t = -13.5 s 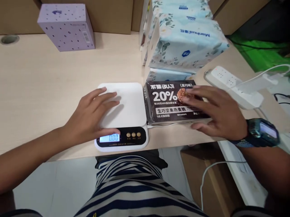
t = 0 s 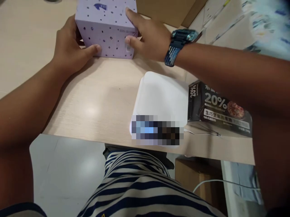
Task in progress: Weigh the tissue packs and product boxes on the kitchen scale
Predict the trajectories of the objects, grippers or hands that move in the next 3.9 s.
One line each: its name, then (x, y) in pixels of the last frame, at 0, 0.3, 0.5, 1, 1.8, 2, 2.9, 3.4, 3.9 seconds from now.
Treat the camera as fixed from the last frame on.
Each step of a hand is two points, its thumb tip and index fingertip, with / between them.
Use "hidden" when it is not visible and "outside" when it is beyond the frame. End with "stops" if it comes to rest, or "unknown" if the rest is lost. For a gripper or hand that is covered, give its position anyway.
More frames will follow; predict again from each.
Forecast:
dark brown BUJI oat crisp box: (221, 108) (221, 108) (221, 108) (221, 108) (221, 108) (221, 108) (221, 108) (225, 101) outside
purple patterned box: (108, 27) (104, 35) (102, 29) (97, 33) (107, 10) (107, 10) outside stops
left hand: (100, 50)/(86, 19) (96, 45)/(94, 39) (88, 48)/(87, 48) (91, 57)/(85, 52) (93, 61)/(88, 50) (95, 62)/(90, 53) (107, 53)/(110, 43) (270, 105)/(233, 107) unknown
right hand: (127, 39)/(126, 9) (111, 40)/(108, 4) (106, 42)/(92, 1) (100, 44)/(86, 9) (107, 22)/(105, 4) (107, 20)/(107, 4) unknown

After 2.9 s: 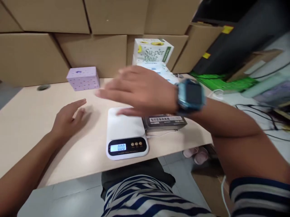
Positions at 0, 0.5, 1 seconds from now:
dark brown BUJI oat crisp box: (164, 121) (169, 112) (205, 105)
left hand: (87, 112)/(88, 105) (159, 114)/(160, 117) (163, 138)/(161, 107)
right hand: (113, 109)/(94, 89) (186, 117)/(194, 100) unknown

